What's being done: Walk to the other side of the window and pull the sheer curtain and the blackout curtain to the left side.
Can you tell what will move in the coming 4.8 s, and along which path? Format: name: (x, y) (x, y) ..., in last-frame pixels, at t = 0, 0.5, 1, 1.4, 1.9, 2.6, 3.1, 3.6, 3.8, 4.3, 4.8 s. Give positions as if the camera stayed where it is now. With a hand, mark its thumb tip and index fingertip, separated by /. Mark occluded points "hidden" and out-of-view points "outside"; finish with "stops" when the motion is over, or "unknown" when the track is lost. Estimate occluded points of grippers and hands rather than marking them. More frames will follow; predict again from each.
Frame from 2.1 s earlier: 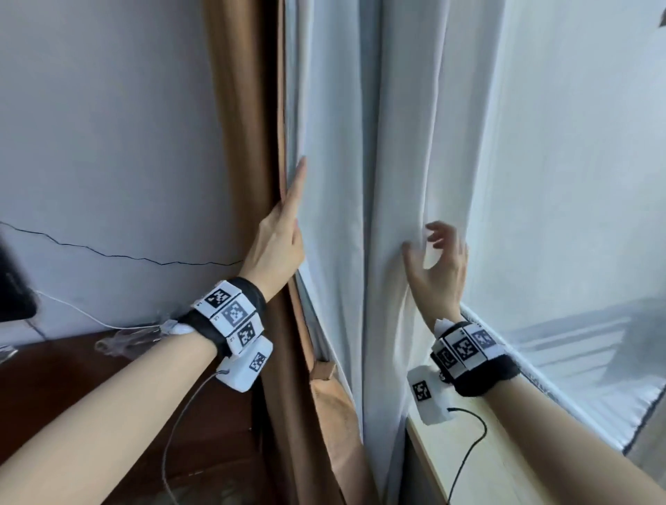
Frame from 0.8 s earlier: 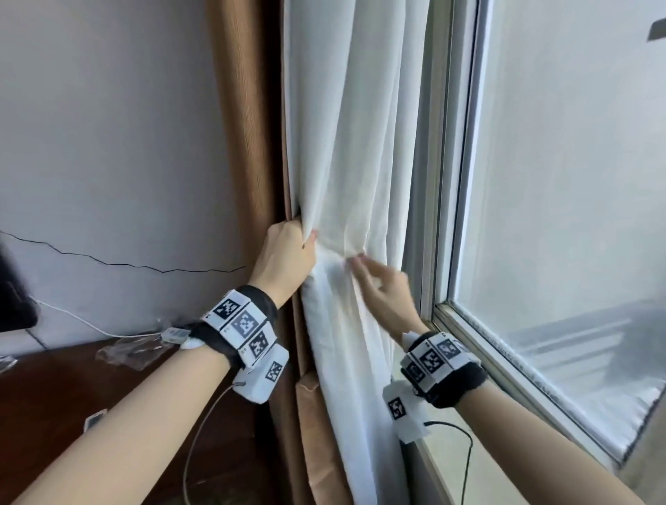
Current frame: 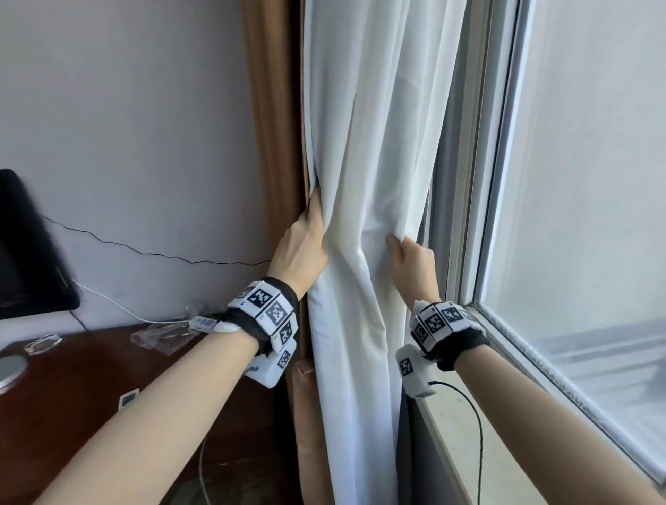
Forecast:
white sheer curtain: (364, 208) (378, 212) (388, 204) (378, 189) (369, 197) (378, 195) (375, 192) (368, 197) (369, 201) (375, 193) (369, 199)
brown blackout curtain with silver lining: (286, 198) (296, 200) (301, 203) (294, 183) (291, 191) (299, 193) (298, 185) (295, 188) (293, 194) (303, 185) (296, 192)
left hand: (316, 237)/(319, 186) (324, 238)/(358, 204) (361, 227)/(360, 231) (332, 233)/(340, 188) (320, 236)/(345, 216) (376, 226)/(348, 253) (344, 237)/(344, 236) (334, 239)/(335, 239) (332, 238)/(333, 229) (352, 240)/(367, 224) (334, 236)/(340, 221)
right hand: (392, 237)/(400, 263) (414, 249)/(429, 280) (353, 274)/(350, 235) (382, 234)/(408, 215) (404, 235)/(408, 257) (356, 271)/(354, 249) (388, 234)/(411, 223) (368, 245)/(366, 248) (381, 241)/(384, 255) (365, 278)/(364, 253) (391, 252)/(379, 252)

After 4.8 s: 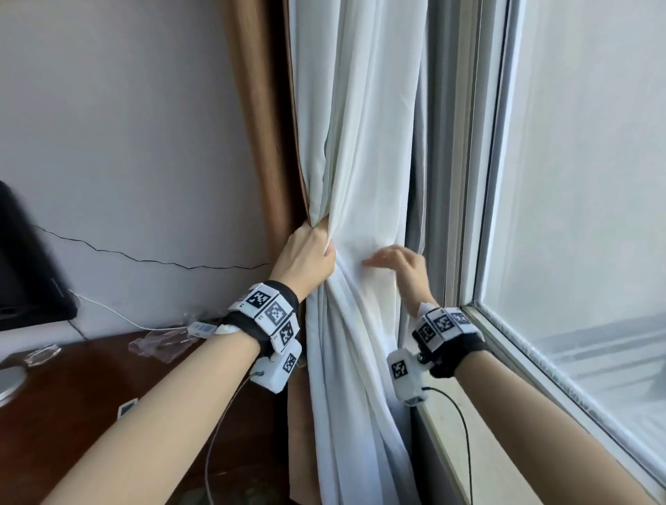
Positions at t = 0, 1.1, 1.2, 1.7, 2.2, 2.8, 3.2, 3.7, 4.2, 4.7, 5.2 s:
white sheer curtain: (359, 203) (362, 206) (359, 203) (350, 199) (344, 204) (361, 206) (345, 191) (332, 184) (336, 190) (341, 190) (345, 184)
brown blackout curtain with silver lining: (283, 198) (281, 197) (284, 198) (277, 193) (279, 197) (280, 197) (289, 196) (275, 184) (280, 190) (286, 192) (290, 188)
left hand: (324, 242)/(330, 226) (322, 244)/(331, 214) (329, 246)/(333, 219) (320, 246)/(328, 227) (324, 244)/(332, 226) (319, 241)/(329, 219) (358, 239)/(351, 221) (323, 240)/(327, 222) (328, 242)/(331, 225) (332, 242)/(338, 227) (340, 240)/(345, 216)
right hand: (384, 256)/(372, 257) (384, 275)/(385, 284) (361, 287)/(364, 293) (350, 265)/(341, 265) (356, 243)/(350, 251) (405, 258)/(423, 275) (357, 301)/(344, 270) (385, 235)/(424, 214) (382, 218)/(400, 206) (384, 213)/(387, 221) (381, 244)/(384, 243)

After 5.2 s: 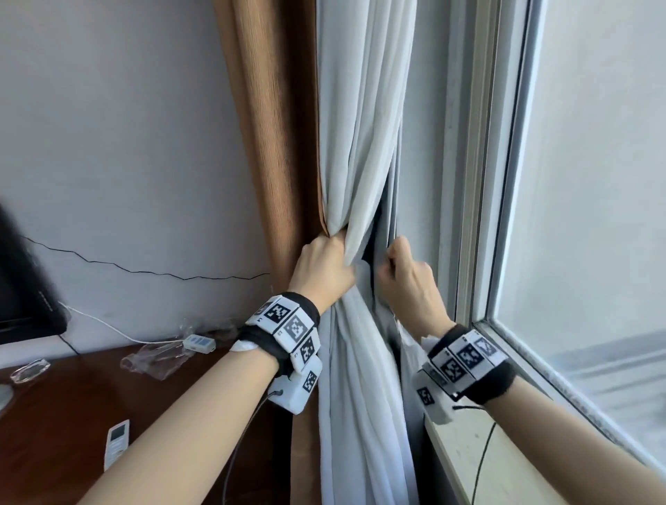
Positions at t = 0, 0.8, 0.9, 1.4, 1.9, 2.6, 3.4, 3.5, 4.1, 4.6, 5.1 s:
white sheer curtain: (352, 198) (291, 194) (282, 190) (263, 193) (281, 189) (296, 186) (296, 189) (296, 193) (276, 181) (285, 178) (295, 182)
brown blackout curtain with silver lining: (291, 203) (247, 199) (235, 195) (223, 193) (238, 189) (248, 186) (248, 194) (249, 198) (234, 186) (238, 183) (250, 187)
left hand: (346, 260)/(351, 233) (302, 252)/(296, 240) (288, 250)/(283, 239) (267, 247)/(262, 237) (282, 246)/(280, 242) (301, 244)/(297, 235) (317, 242)/(308, 239) (309, 241)/(305, 237) (282, 237)/(279, 233) (291, 239)/(288, 235) (301, 238)/(298, 235)
right hand: (391, 264)/(395, 264) (322, 316)/(311, 281) (323, 327)/(315, 298) (345, 453)/(332, 451) (351, 219)/(364, 218) (383, 241)/(387, 241) (317, 310)/(314, 261) (319, 321)/(320, 288) (323, 474)/(348, 468) (347, 209)/(376, 215) (345, 209)/(360, 217)

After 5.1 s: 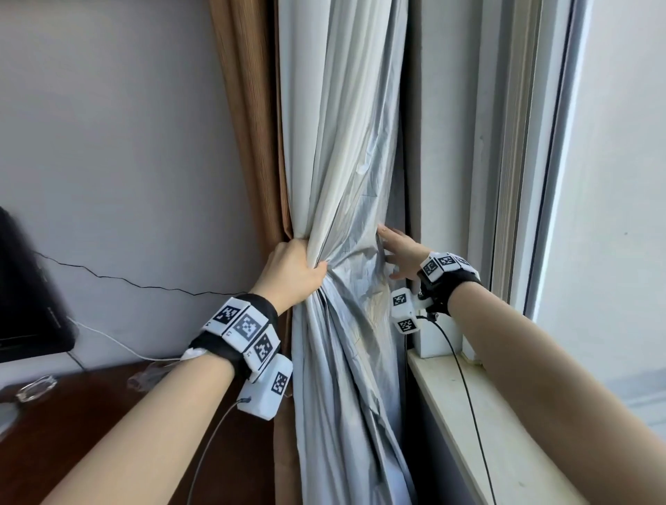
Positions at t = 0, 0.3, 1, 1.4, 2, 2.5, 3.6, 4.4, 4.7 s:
white sheer curtain: (317, 198) (315, 197) (330, 183) (355, 168) (355, 164) (360, 168) (368, 192) (449, 186) (453, 189)
brown blackout curtain with silver lining: (267, 203) (266, 202) (275, 191) (292, 175) (289, 168) (298, 177) (293, 210) (350, 237) (352, 246)
left hand: (324, 260)/(320, 256) (322, 261)/(316, 262) (334, 259)/(328, 247) (383, 230)/(367, 234) (357, 254)/(343, 236) (362, 254)/(343, 241) (353, 290)/(372, 262) (327, 281)/(299, 263) (336, 287)/(330, 283)
right hand: (368, 226)/(382, 233) (362, 242)/(362, 244) (400, 271)/(411, 254) (366, 320)/(369, 254) (398, 245)/(413, 231) (392, 255)/(392, 257) (320, 292)/(354, 256) (415, 298)/(427, 269) (423, 305)/(441, 238)

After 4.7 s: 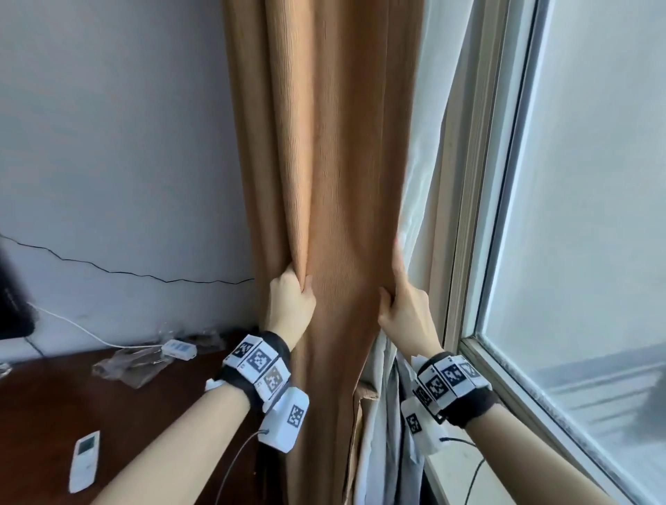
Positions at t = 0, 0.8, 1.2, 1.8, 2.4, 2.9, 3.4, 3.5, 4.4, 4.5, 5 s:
white sheer curtain: (416, 193) (414, 207) (430, 205) (427, 197) (428, 206) (438, 199) (420, 208) (418, 205) (431, 182) (431, 182) (438, 188)
brown blackout curtain with silver lining: (325, 239) (320, 256) (328, 254) (332, 248) (330, 256) (332, 246) (328, 259) (327, 262) (330, 241) (330, 241) (333, 246)
left hand: (309, 277)/(303, 273) (380, 353)/(373, 336) (293, 284)/(288, 267) (361, 325)/(347, 303) (391, 344)/(389, 324) (334, 297)/(325, 294) (305, 301)/(304, 303) (302, 301)/(302, 303) (359, 301)/(354, 308) (351, 304)/(343, 307) (305, 285)/(297, 293)
right hand: (387, 295)/(403, 236) (372, 295)/(363, 291) (402, 300)/(384, 289) (400, 302)/(381, 288) (382, 295)/(393, 307) (406, 299)/(411, 309) (395, 300)/(403, 308) (395, 301)/(404, 307) (366, 293)/(390, 290) (379, 289)/(392, 290) (392, 287)/(405, 294)

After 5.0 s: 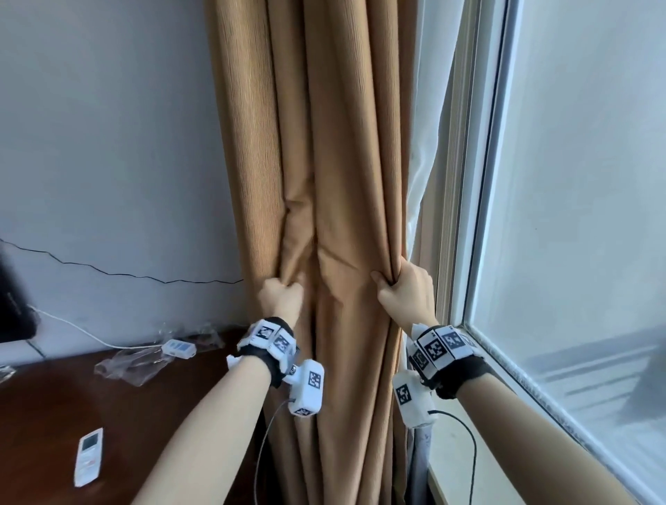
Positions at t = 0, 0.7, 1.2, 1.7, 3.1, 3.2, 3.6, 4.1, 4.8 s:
white sheer curtain: (418, 182) (413, 185) (402, 175) (423, 183) (413, 187) (415, 189) (415, 182) (411, 203) (411, 198)
brown blackout curtain with silver lining: (323, 239) (320, 255) (319, 245) (329, 256) (326, 259) (328, 261) (326, 257) (340, 274) (334, 273)
left hand: (297, 278)/(290, 286) (346, 326)/(324, 297) (371, 321)/(375, 314) (274, 275)/(247, 259) (373, 342)/(369, 335) (336, 317)/(339, 318) (285, 276)/(263, 273) (333, 296)/(323, 303) (377, 337)/(377, 312)
right hand: (379, 276)/(391, 283) (379, 282)/(381, 273) (359, 269)/(364, 274) (388, 289)/(387, 278) (372, 293)/(379, 283) (378, 295)/(381, 283) (378, 296)/(379, 283) (378, 298)/(379, 280) (360, 284)/(369, 277)

